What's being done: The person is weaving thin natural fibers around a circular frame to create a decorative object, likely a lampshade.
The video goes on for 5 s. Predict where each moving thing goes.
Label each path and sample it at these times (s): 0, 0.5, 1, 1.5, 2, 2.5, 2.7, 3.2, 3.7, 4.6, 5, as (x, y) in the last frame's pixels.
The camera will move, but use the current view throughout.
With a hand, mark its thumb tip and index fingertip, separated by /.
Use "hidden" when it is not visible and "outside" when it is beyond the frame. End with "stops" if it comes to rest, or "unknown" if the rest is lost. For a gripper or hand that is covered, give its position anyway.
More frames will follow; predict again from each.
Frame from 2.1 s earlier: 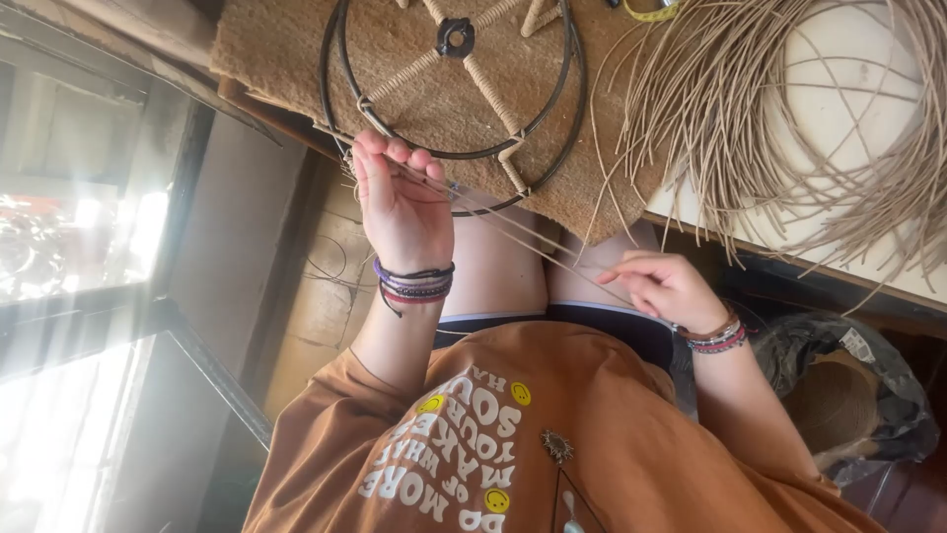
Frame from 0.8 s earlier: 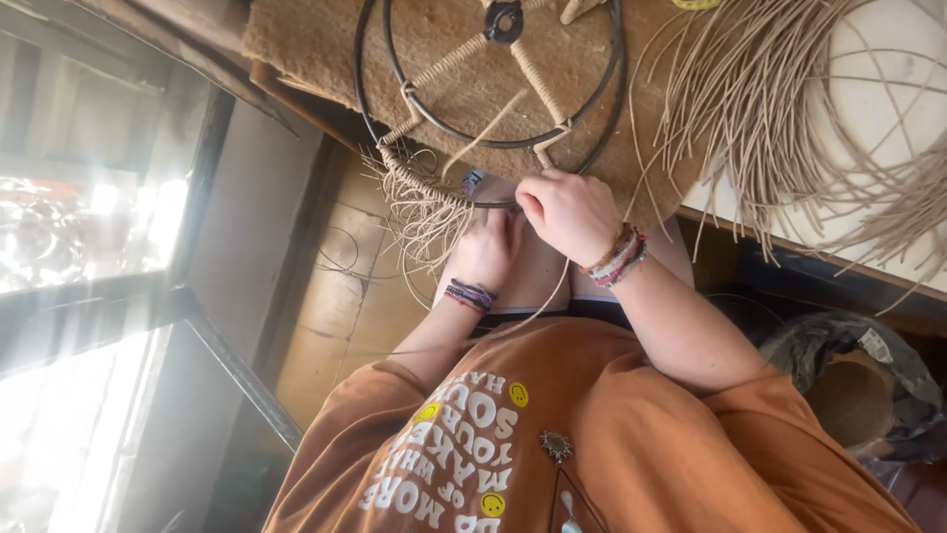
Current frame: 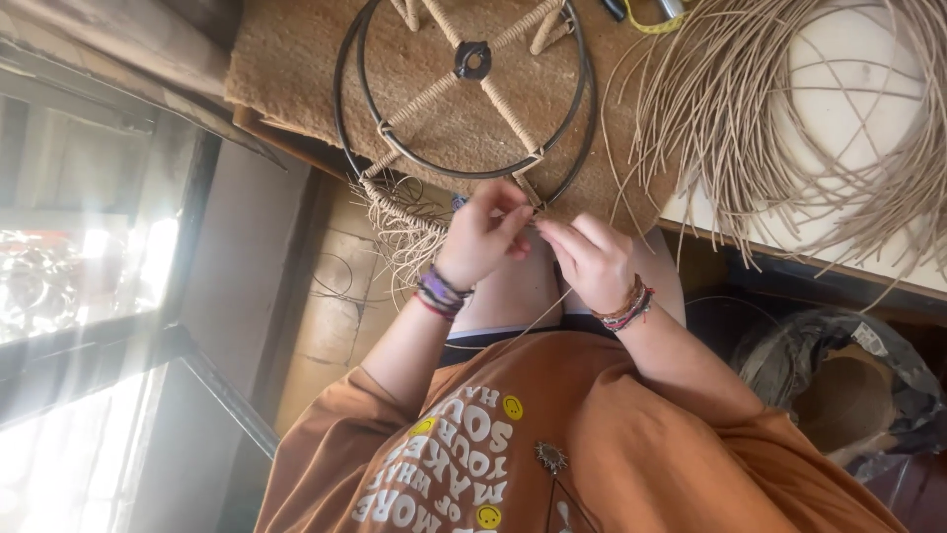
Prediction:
thin tan fiber strand: (533, 216) (518, 233) (500, 236) (496, 232) (487, 245) (456, 252) (458, 256) (419, 245) hidden hidden hidden
thin tan fiber strand: hidden hidden hidden hidden hidden hidden hidden hidden hidden (622, 309) (614, 331)
left hand: (524, 211)/(523, 201) (495, 257)/(481, 213) (500, 277)/(511, 255) (382, 170)/(401, 209) (415, 258)/(446, 287) (437, 266)/(437, 299) (424, 269)/(421, 307) (394, 251)/(390, 247) (523, 261)/(527, 257) (525, 242)/(542, 275) (580, 282)/(586, 306)
right hand: (545, 230)/(536, 223) (533, 231)/(523, 240) (519, 241)/(511, 254) (519, 248)/(534, 262) (501, 275)/(494, 291) (468, 226)/(474, 212) (454, 231)/(486, 216) (470, 215)/(475, 196) (684, 11)/(679, 9) (715, 236)/(693, 245) (686, 249)/(665, 270)

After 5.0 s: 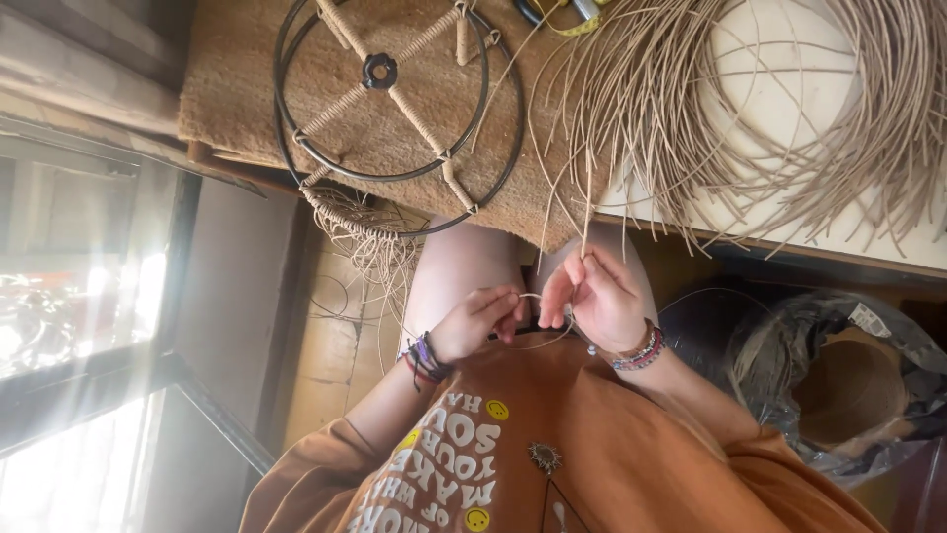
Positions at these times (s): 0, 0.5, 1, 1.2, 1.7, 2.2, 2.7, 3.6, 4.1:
thin tan fiber strand: (542, 341) (500, 267) (536, 334) (527, 340) (488, 257) (478, 262) (499, 364) (472, 242) (456, 239)
left hand: (512, 295)/(520, 318) (580, 352)/(590, 348) (507, 233)/(550, 214) (514, 238)/(556, 234) (366, 201)/(399, 219) (345, 212)/(381, 229) (433, 273)/(415, 224) (456, 237)/(459, 242) (443, 262)/(455, 248)
right hand: (593, 255)/(579, 277) (566, 237)/(558, 254) (544, 264)/(526, 250) (534, 277)/(517, 263) (591, 291)/(576, 300) (573, 302)/(578, 318) (505, 239)/(485, 221) (479, 260)/(482, 253) (477, 249)/(464, 248)

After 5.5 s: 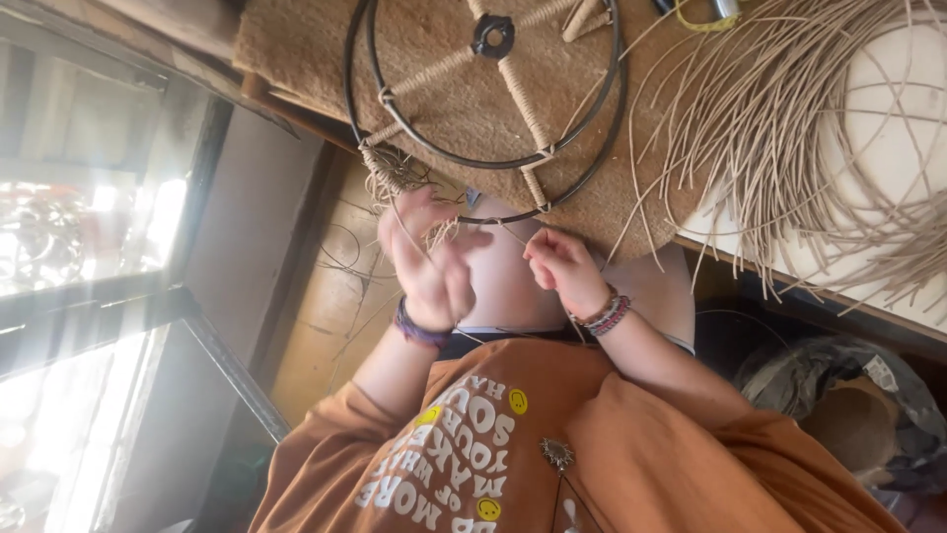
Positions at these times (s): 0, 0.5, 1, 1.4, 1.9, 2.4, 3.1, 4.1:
thin tan fiber strand: (507, 230) (475, 248) (441, 243) (413, 237) hidden hidden hidden hidden
thin tan fiber strand: hidden hidden hidden hidden hidden (628, 242) (585, 327) (547, 251)
left hand: (460, 269)/(491, 238) (425, 280)/(452, 303) (429, 290)/(428, 297) (384, 265)/(415, 259) (490, 253)/(509, 239) (597, 179)/(640, 174) (485, 182)/(526, 203) (431, 161)/(449, 148)
right hand: (530, 243)/(529, 254) (494, 308)/(506, 303) (467, 224)/(470, 212) (451, 208)/(479, 205) (689, 4)/outside (704, 207)/(697, 217) (700, 282)/(681, 285) (628, 323)/(625, 336)

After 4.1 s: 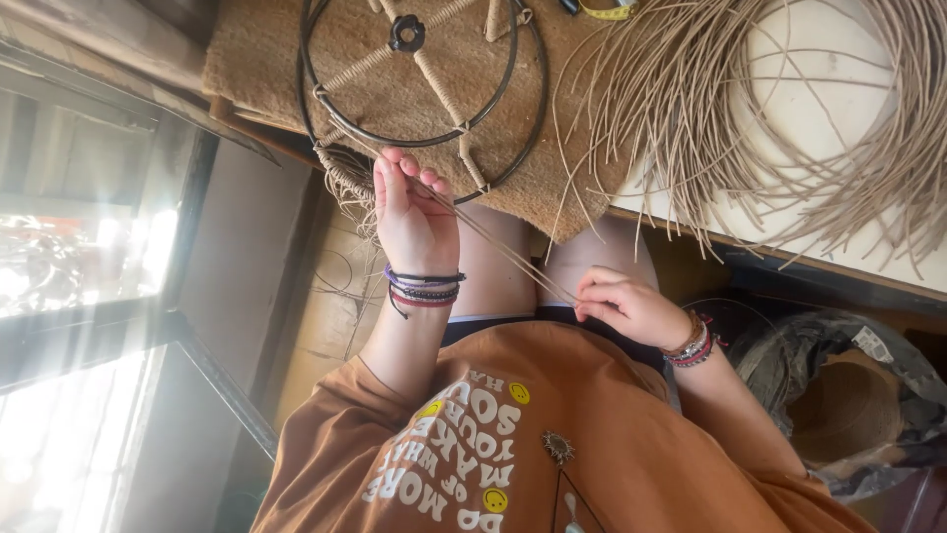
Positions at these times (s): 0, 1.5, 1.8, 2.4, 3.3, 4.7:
thin tan fiber strand: (496, 241) (510, 238) (516, 219) (500, 213) (462, 225) (439, 266)
left hand: (377, 164)/(393, 151) (518, 281)/(514, 291) (507, 226)/(507, 234) (485, 231)/(494, 215) (404, 188)/(429, 224) (413, 243)/(398, 279)
right hand: (581, 306)/(581, 319) (524, 246)/(503, 239) (513, 245)/(526, 243) (517, 222)/(512, 229) (478, 232)/(479, 234) (431, 216)/(443, 203)

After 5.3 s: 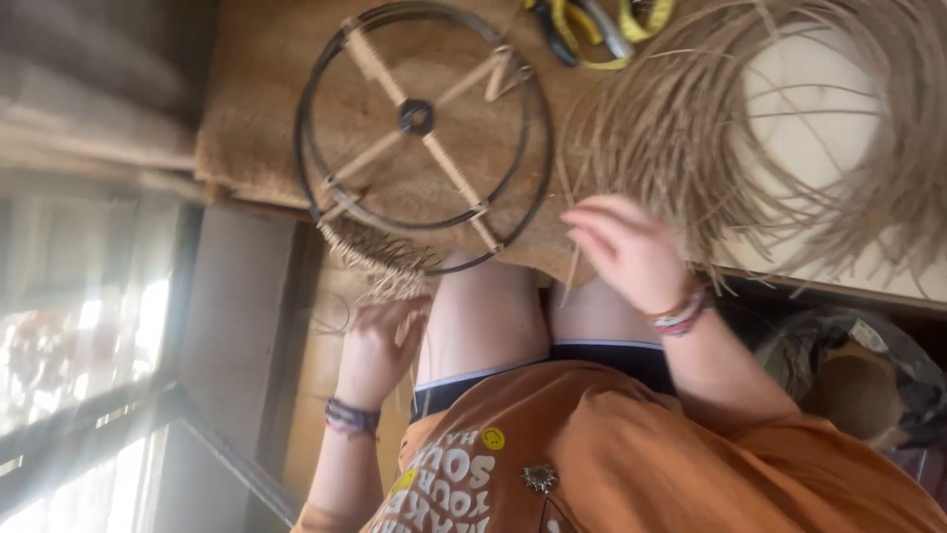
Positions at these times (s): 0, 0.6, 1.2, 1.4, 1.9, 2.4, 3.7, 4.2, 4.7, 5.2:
thin tan fiber strand: hidden hidden (637, 303) (662, 362) (568, 323) (545, 318) (519, 328) (489, 286) (497, 272) (476, 278)
left hand: (425, 319)/(430, 305) (664, 328)/(681, 334) (538, 207)/(563, 232) (601, 280)/(609, 312) (516, 256)/(536, 269) (531, 269)/(562, 273) (462, 306)/(452, 268) (481, 308)/(482, 314) (483, 253)/(490, 270) (448, 308)/(458, 296)
right hand: (576, 231)/(568, 221) (786, 189)/(772, 191) (744, 304)/(727, 310) (731, 311)/(710, 326) (607, 337)/(598, 352) (589, 325)/(578, 333) (548, 281)/(529, 269) (504, 293)/(491, 281) (509, 275)/(498, 261) (503, 288)/(490, 287)

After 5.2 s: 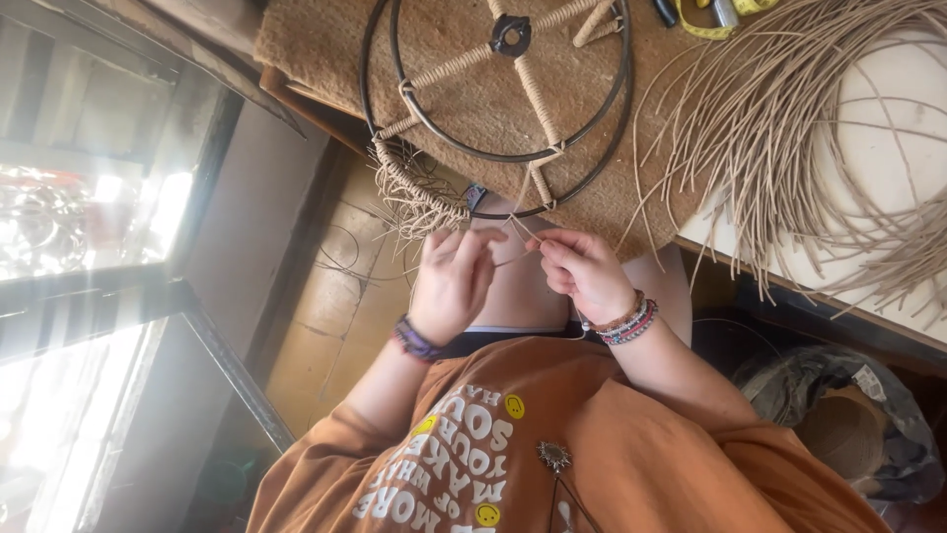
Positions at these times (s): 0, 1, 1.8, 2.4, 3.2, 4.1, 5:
thin tan fiber strand: (522, 228) (509, 231) (480, 236) (433, 236) hidden hidden hidden
thin tan fiber strand: hidden hidden hidden hidden hidden (888, 266) (715, 349)
left hand: (490, 250)/(504, 239) (398, 130)/(415, 175) (438, 242)/(447, 284) (418, 233)/(416, 265) (642, 275)/(652, 268) (767, 222)/(785, 213) (678, 337)/(672, 373)
right hand: (544, 247)/(531, 243) (526, 251)/(542, 268) (490, 210)/(482, 193) (471, 204)/(492, 202) (864, 98)/(863, 77) (868, 207)/(849, 210) (883, 327)/(865, 324)

